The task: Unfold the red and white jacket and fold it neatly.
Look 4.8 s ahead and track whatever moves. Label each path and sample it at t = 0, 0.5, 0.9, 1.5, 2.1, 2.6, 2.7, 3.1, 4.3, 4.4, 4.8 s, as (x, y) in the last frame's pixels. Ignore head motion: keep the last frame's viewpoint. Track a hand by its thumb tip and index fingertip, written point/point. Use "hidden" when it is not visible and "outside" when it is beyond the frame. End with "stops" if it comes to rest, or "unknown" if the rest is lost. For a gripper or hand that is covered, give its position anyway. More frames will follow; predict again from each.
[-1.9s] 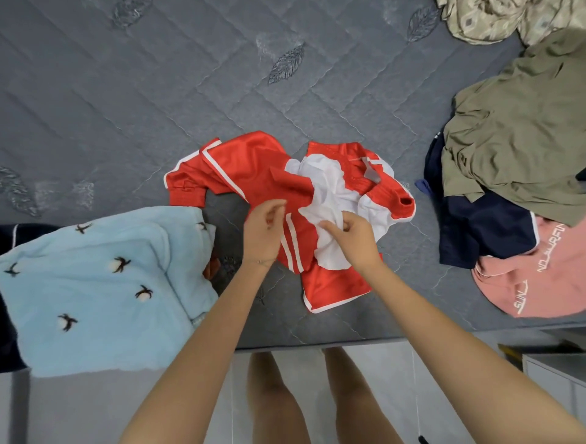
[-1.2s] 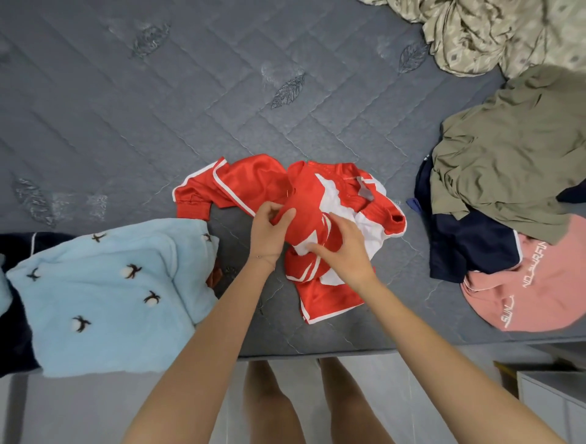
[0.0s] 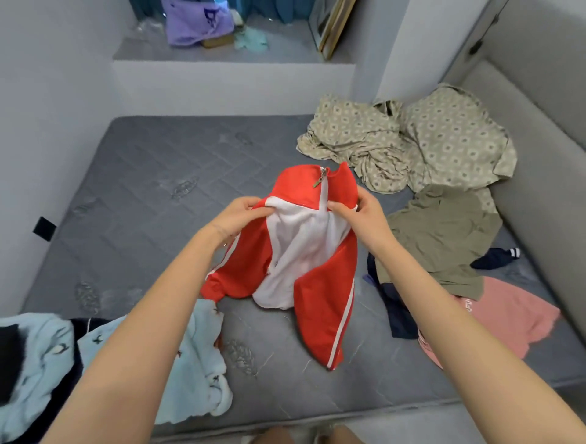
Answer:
red and white jacket: (298, 247) (303, 251) (314, 245) (351, 247) (336, 281) (305, 292) (302, 293) (303, 293) (294, 287) (297, 283) (306, 279)
left hand: (272, 213)/(277, 211) (279, 176)/(277, 189) (287, 147)/(287, 161) (301, 126)/(292, 152) (295, 179)/(290, 186) (277, 223)/(274, 227) (277, 224)/(276, 225) (290, 232)/(288, 222) (358, 253)/(358, 255) (361, 247)/(363, 247) (377, 245)/(382, 241)
right hand: (329, 205)/(331, 195) (342, 209)/(349, 199) (376, 216)/(368, 207) (442, 123)/(442, 151) (373, 173)/(379, 186) (324, 226)/(331, 234) (322, 227)/(323, 230) (324, 236)/(330, 227) (364, 265)/(366, 264) (367, 262)/(370, 263) (389, 258)/(392, 263)

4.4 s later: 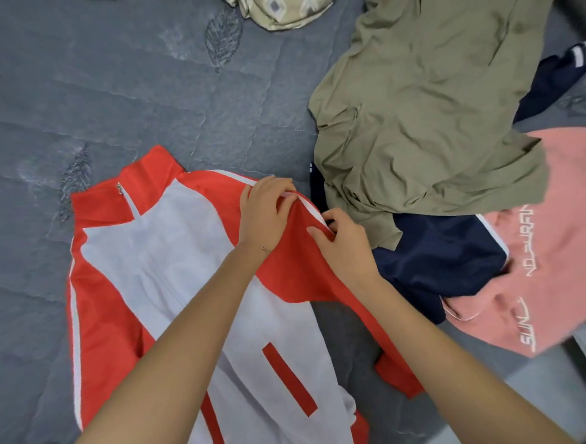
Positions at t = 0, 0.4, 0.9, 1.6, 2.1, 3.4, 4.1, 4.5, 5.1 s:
red and white jacket: (201, 307) (207, 306) (213, 305) (238, 286) (249, 291) (220, 323) (220, 323) (237, 309) (221, 322)
left hand: (288, 194)/(292, 192) (318, 180)/(326, 163) (345, 160)/(347, 167) (430, 184)/(436, 179) (475, 184)/(481, 186) (254, 297)/(236, 257) (87, 388)/(42, 360) (78, 391)/(71, 388) (29, 411)/(25, 415)
right hand: (311, 227)/(318, 225) (355, 202)/(365, 213) (384, 214)/(404, 225) (495, 198)/(503, 181) (537, 209)/(554, 226) (313, 269)/(328, 223) (163, 342)/(169, 289) (113, 364)/(114, 309) (65, 394)/(16, 367)

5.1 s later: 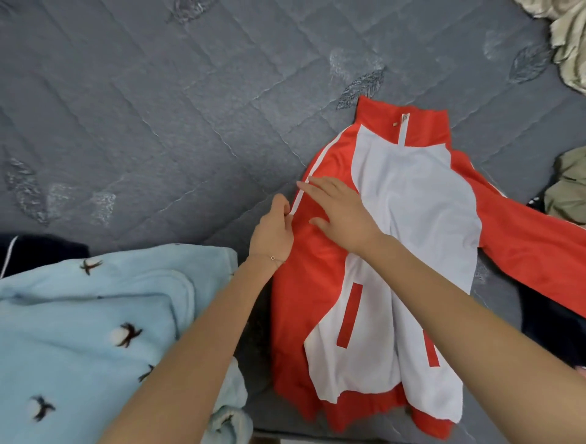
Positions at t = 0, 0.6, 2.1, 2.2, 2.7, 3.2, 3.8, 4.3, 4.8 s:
red and white jacket: (394, 256) (394, 262) (385, 258) (382, 258) (384, 247) (392, 258) (392, 258) (392, 258) (387, 252)
left hand: (286, 214)/(287, 214) (266, 211)/(257, 215) (169, 182)/(141, 186) (152, 166)/(120, 175) (117, 144)/(116, 143) (177, 157)/(165, 124) (319, 236)/(301, 199) (359, 317)/(340, 282) (319, 355)/(317, 357)
right hand: (313, 221)/(301, 180) (297, 169)/(294, 169) (201, 138)/(200, 144) (205, 138)/(203, 143) (184, 145)/(191, 141) (219, 166)/(231, 135) (358, 247)/(379, 213) (406, 327)/(423, 292) (414, 366)/(439, 353)

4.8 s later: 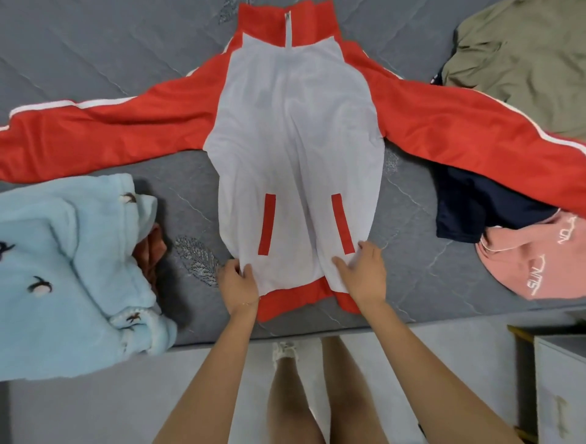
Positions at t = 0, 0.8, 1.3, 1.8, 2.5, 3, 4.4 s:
red and white jacket: (298, 160) (300, 174) (299, 177) (300, 173) (300, 173) (300, 173) (280, 146)
left hand: (246, 266)/(245, 269) (217, 291)/(214, 296) (231, 310)/(223, 302) (245, 297)/(224, 277) (229, 222)/(202, 195) (54, 140)/(16, 101) outside
right hand: (335, 256)/(361, 242) (389, 274)/(401, 259) (390, 283)/(398, 279) (361, 284)/(385, 252) (280, 212)/(294, 163) (125, 146)/(129, 93) (62, 133)/(64, 92)

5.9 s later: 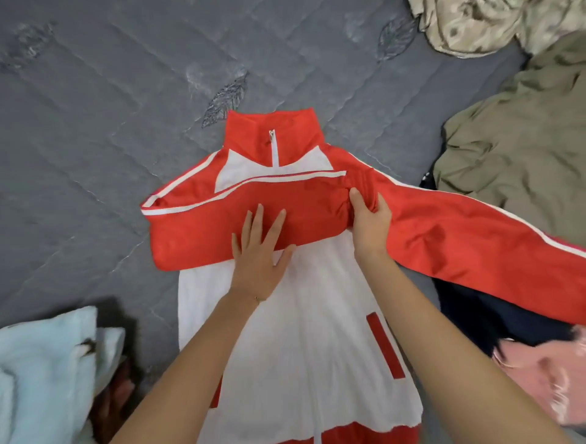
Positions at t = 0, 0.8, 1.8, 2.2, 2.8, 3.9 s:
red and white jacket: (293, 270) (292, 265) (292, 265) (310, 262) (306, 283) (273, 287)
left hand: (292, 241)/(280, 209) (385, 237)/(376, 199) (522, 259)/(528, 227) (532, 268)/(538, 251) (466, 285)/(465, 251) (181, 237)/(146, 207)
right hand: (351, 193)/(348, 191) (426, 246)/(442, 206) outside (575, 283)/outside (469, 231)/(464, 239) (278, 257)/(297, 222)

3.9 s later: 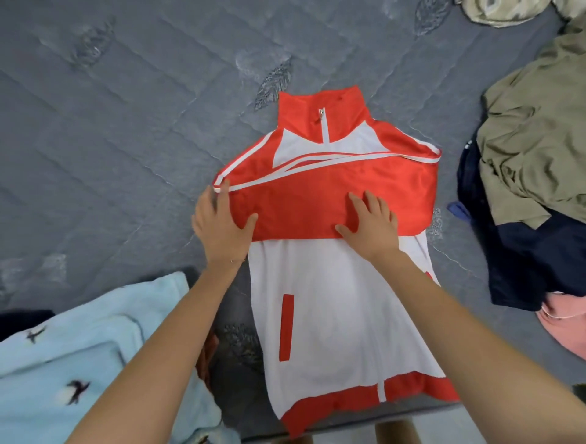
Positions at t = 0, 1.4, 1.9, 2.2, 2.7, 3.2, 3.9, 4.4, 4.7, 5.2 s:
red and white jacket: (334, 252) (343, 251) (346, 256) (340, 232) (327, 197) (328, 180) (323, 162) (323, 162) (325, 164) (354, 170)
left hand: (256, 207)/(223, 181) (307, 392)/(288, 386) (336, 342)/(323, 330) (319, 272)/(309, 269) (274, 188)/(254, 180) (248, 143)/(232, 147) (303, 144)/(288, 121) (349, 194)/(339, 165) (351, 197)/(341, 172) (370, 211)/(360, 192)
right hand: (338, 224)/(352, 191) (430, 343)/(458, 329) (404, 323)/(402, 313) (382, 267)/(383, 268) (393, 179)/(389, 181) (411, 119)/(409, 122) (383, 129)/(402, 106) (391, 161)/(439, 150) (401, 159)/(410, 157) (443, 169)/(446, 174)

